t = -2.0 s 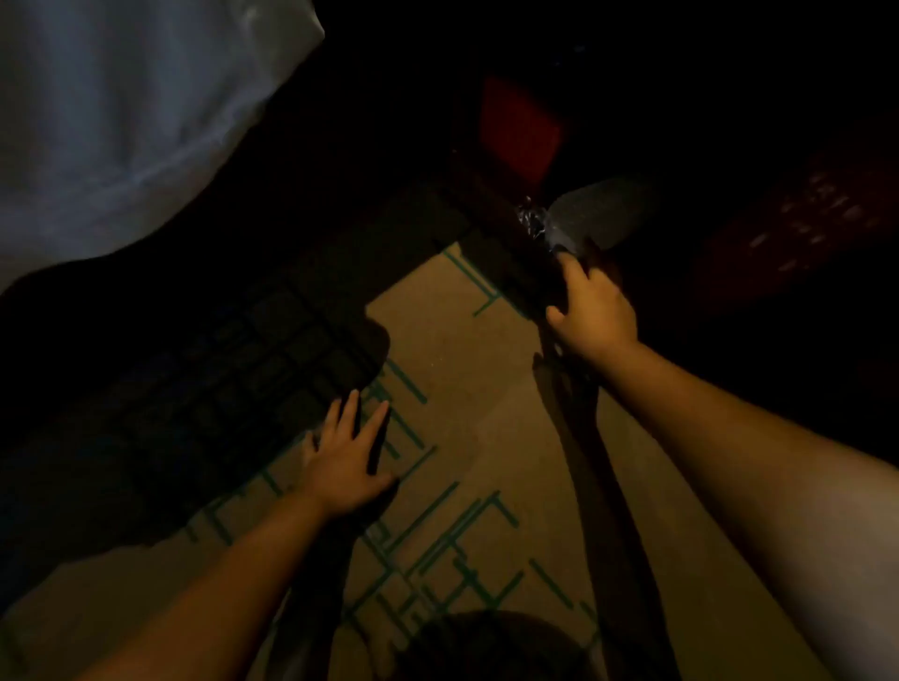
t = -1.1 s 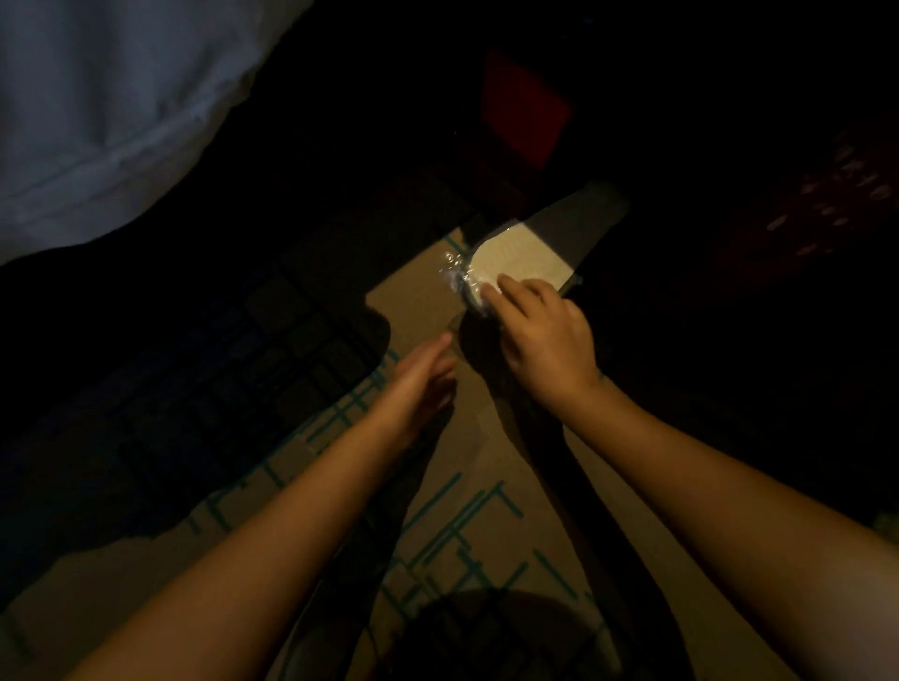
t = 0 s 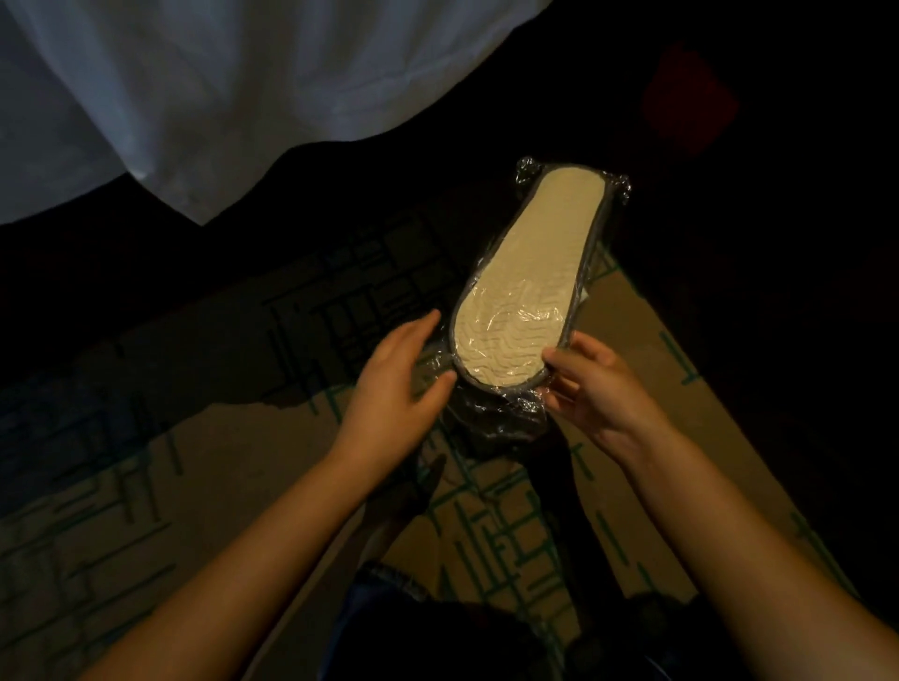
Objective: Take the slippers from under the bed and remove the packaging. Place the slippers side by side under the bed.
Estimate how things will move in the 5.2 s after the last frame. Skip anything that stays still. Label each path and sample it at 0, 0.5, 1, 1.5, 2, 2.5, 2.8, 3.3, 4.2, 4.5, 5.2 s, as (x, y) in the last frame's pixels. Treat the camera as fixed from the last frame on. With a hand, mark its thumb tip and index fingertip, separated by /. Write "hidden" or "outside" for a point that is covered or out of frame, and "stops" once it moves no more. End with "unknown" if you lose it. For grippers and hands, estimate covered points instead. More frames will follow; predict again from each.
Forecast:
white slipper with grey trim: (534, 275) (550, 290) (569, 286) (534, 265) (513, 327) (522, 325) (527, 355) (503, 398) (493, 363) (529, 361) (526, 367)
clear plastic slipper bag: (531, 284) (548, 299) (563, 293) (531, 271) (510, 316) (523, 279) (555, 240) (603, 289) (618, 291) (627, 301) (627, 301)
left hand: (455, 369)/(438, 303) (452, 369)/(442, 357) (488, 374)/(492, 362) (490, 339)/(479, 336) (498, 412)/(494, 404) (503, 421)/(497, 411) (500, 452)/(502, 434) (468, 520)/(459, 496) (478, 451)/(480, 437) (509, 452)/(507, 431) (557, 457)/(523, 406)
right hand: (539, 350)/(542, 333) (546, 359)/(546, 346) (559, 356)/(552, 337) (525, 320)/(536, 308) (545, 324)/(531, 336) (555, 293)/(554, 306) (568, 294)/(573, 287) (628, 323)/(628, 304) (613, 378)/(616, 333) (535, 417)/(529, 398) (547, 407)/(535, 402)

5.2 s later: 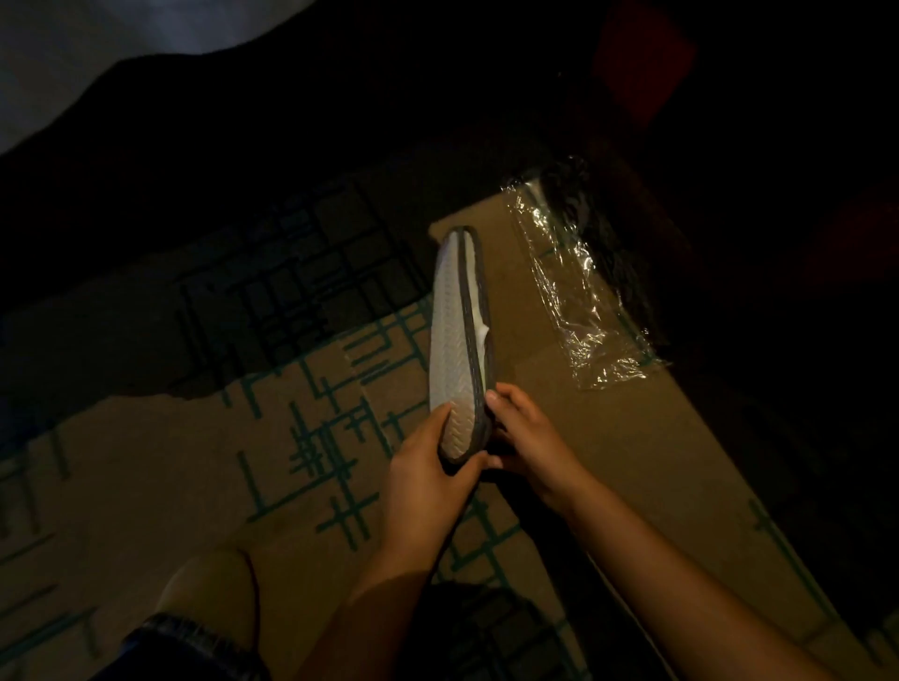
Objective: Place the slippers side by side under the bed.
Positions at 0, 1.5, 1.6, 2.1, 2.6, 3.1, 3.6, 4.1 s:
white slipper with grey trim: (452, 347) (348, 357) (343, 361) (349, 353) (359, 344) (353, 309) (350, 293) (349, 282)
white slipper with grey trim: (478, 341) (432, 344) (439, 340) (448, 328) (453, 320) (439, 275) (432, 255) (429, 248)
left hand: (490, 449)/(455, 393) (352, 440)/(354, 434) (351, 443)/(354, 447) (387, 473)/(370, 401) (407, 456)/(390, 393) (403, 392)/(386, 339) (405, 376)/(385, 326) (403, 363)/(379, 313)
right hand: (481, 393)/(471, 388) (428, 457)/(422, 378) (437, 443)/(433, 368) (456, 426)/(443, 362) (464, 413)/(443, 364) (459, 368)/(436, 317) (454, 344)/(432, 296) (455, 336)/(431, 289)

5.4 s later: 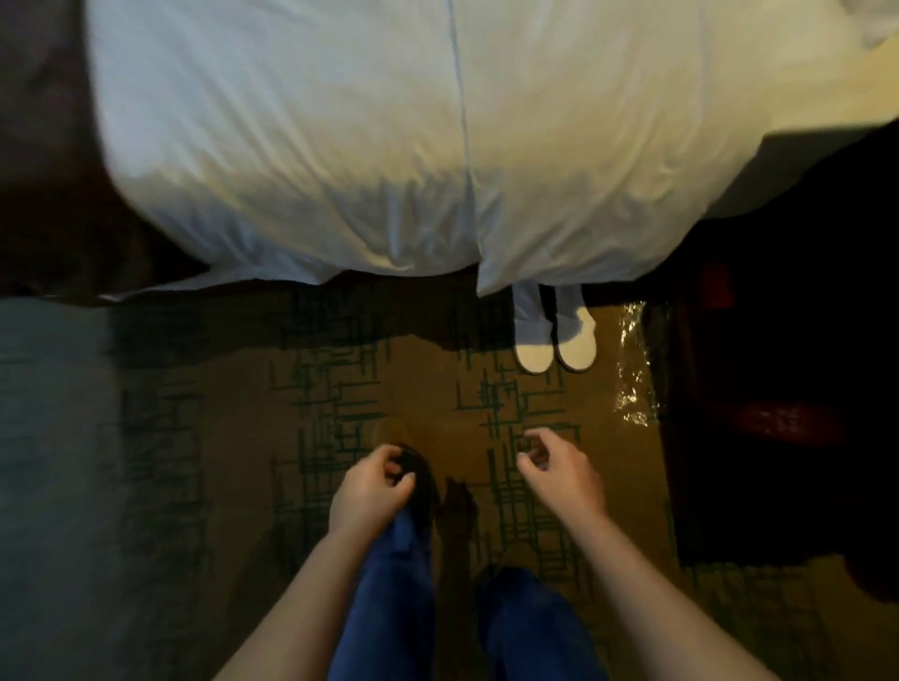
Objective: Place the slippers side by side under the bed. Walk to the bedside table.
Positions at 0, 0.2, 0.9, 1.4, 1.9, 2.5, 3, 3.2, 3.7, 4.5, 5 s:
left hand: (414, 471)/(404, 445) (330, 519)/(326, 482) outside outside outside outside outside outside outside outside outside
right hand: (517, 451)/(522, 426) (496, 466)/(500, 433) (288, 428)/(307, 393) (17, 422)/(52, 401) outside outside outside outside outside outside outside

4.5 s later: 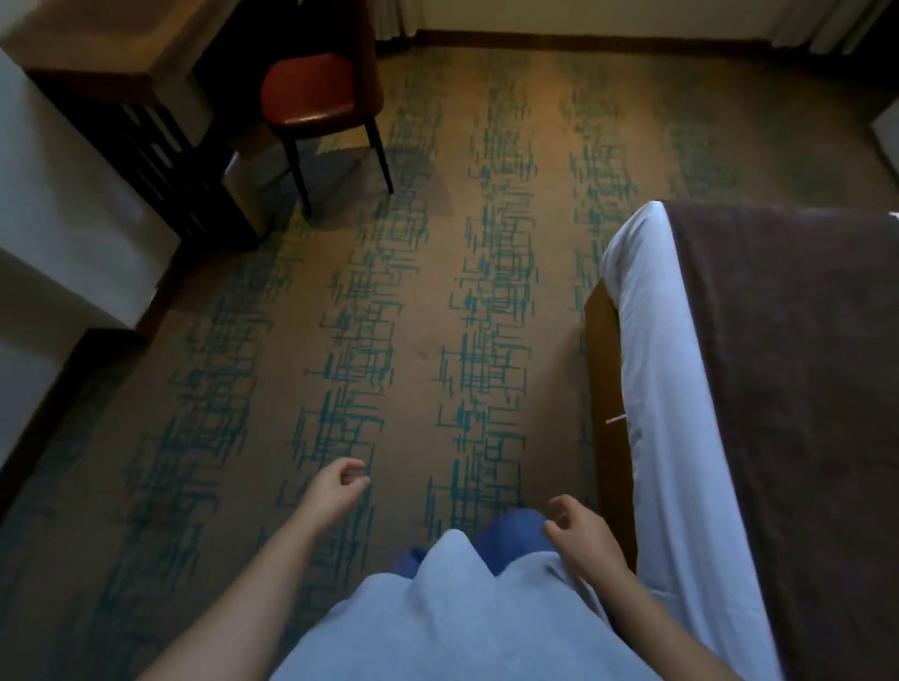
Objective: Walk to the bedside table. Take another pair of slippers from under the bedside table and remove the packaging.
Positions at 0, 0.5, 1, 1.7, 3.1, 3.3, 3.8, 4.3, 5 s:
left hand: (364, 482)/(363, 470) (468, 312)/(468, 306) (483, 180)/(481, 181) (606, 50)/(607, 52) outside outside outside outside outside
right hand: (547, 521)/(549, 503) (617, 287)/(616, 289) (610, 169)/(607, 177) (681, 109)/(681, 119) outside outside outside outside outside

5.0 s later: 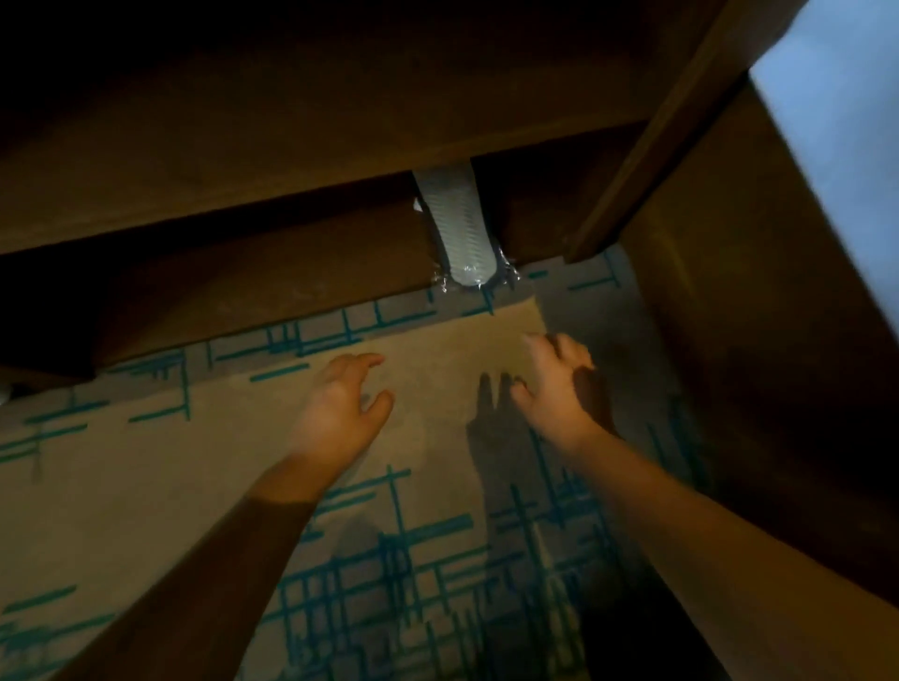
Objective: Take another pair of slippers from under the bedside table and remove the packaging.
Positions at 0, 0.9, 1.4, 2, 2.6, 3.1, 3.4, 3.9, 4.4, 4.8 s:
white slipper with grey trim: (457, 218) (453, 224) (472, 324) (518, 487) (520, 465) (519, 463) (524, 457) (519, 456) (509, 476) (485, 497)
white slipper with grey trim: hidden hidden hidden hidden hidden hidden hidden hidden (533, 510) (507, 529)
clear plastic slipper bag: (459, 225) (453, 230) (473, 330) (518, 492) (520, 476) (518, 474) (524, 468) (521, 465) (532, 426) (528, 405)
left hand: (391, 392)/(381, 361) (422, 417)/(400, 368) (421, 417)/(398, 366) (475, 587)/(468, 544) (447, 603)/(453, 579) (483, 571)/(485, 550) (486, 547)/(485, 537) (492, 545)/(490, 530) (466, 571)/(472, 559) (423, 589)/(433, 577)
right hand: (515, 381)/(525, 334) (488, 302)/(457, 261) (477, 434)/(469, 388) (521, 608)/(500, 556) (521, 547)/(496, 506) (523, 537)/(498, 500) (520, 535)/(500, 497) (527, 513)/(534, 491) (542, 454)/(551, 444) (544, 432)/(540, 426)

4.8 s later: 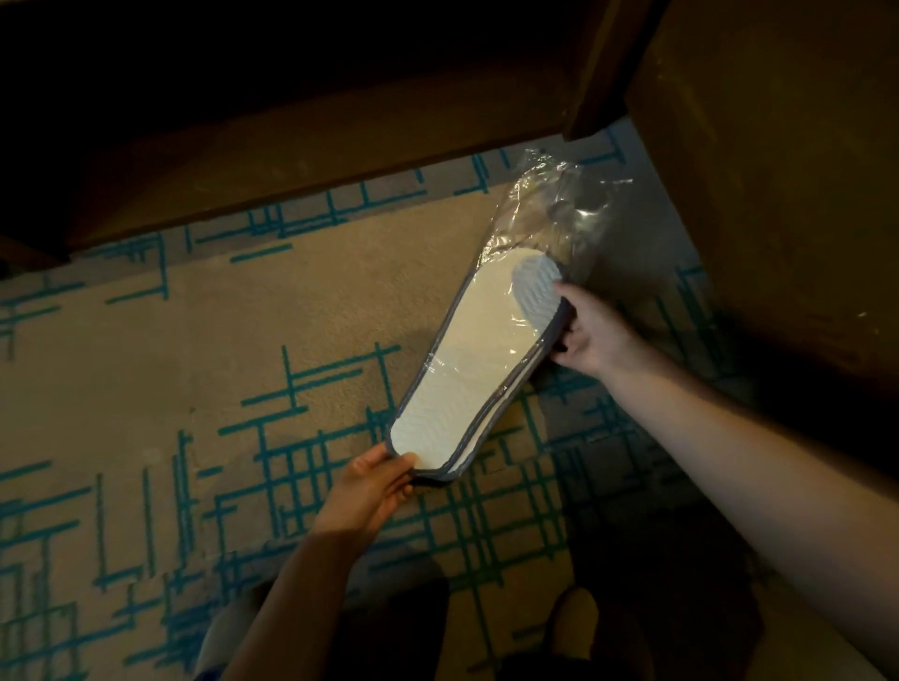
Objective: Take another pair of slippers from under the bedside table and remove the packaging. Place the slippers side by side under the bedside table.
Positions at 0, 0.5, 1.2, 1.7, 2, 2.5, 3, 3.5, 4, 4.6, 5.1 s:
white slipper with grey trim: (478, 361) (474, 377) (477, 388) (477, 388) (477, 388) (476, 383) (511, 403) (528, 396) (500, 386) (507, 399) (536, 423)
white slipper with grey trim: (503, 395) (502, 412) (499, 421) (499, 421) (499, 421) (492, 423) (522, 409) (554, 394) (584, 390) (574, 361) (600, 358)
clear plastic slipper bag: (524, 267) (583, 198) (545, 150) (508, 259) (448, 254) (448, 230) stops
left hand: (412, 458)/(423, 442) (403, 471)/(411, 464) (455, 282)/(452, 294) (364, 305)/(370, 303) (407, 349)/(383, 305) (417, 317)/(408, 284) (505, 490)/(471, 389) (531, 474)/(526, 432) (480, 432)/(479, 407) (491, 390)/(476, 369) (508, 442)/(505, 399)
right hand: (541, 289)/(538, 297) (598, 206)/(598, 205) (532, 209)/(510, 201) (512, 298)/(503, 299) (466, 295)/(465, 305) (504, 431)/(482, 377) (553, 486)/(529, 426) (543, 415)/(541, 414) (601, 403)/(599, 385) (613, 384)/(601, 368) (646, 365)/(634, 342)

